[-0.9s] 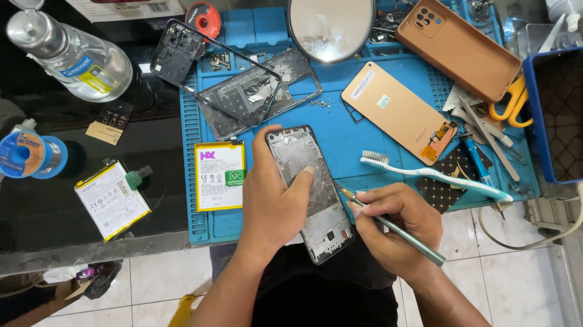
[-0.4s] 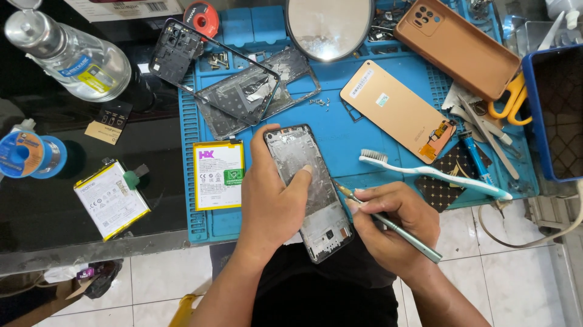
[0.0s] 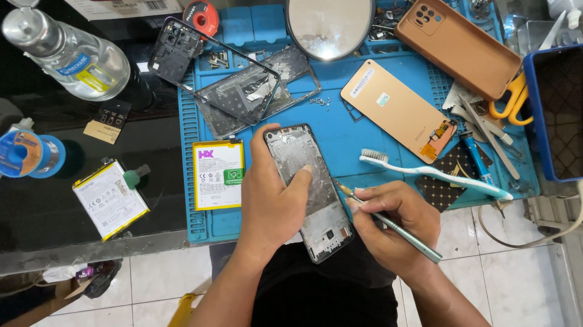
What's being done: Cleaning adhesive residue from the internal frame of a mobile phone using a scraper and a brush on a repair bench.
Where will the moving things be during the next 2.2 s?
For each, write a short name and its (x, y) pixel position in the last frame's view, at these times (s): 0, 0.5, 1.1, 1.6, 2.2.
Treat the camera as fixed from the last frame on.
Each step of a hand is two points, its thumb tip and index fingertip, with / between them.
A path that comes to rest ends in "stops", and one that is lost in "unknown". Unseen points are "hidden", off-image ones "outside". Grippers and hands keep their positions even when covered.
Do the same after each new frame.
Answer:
metal scraper knife: (390, 224) (381, 234) stops
right hand: (350, 202)/(367, 210) (348, 206)/(362, 218) (350, 208)/(367, 217) (348, 210)/(366, 222) (347, 211)/(367, 223)

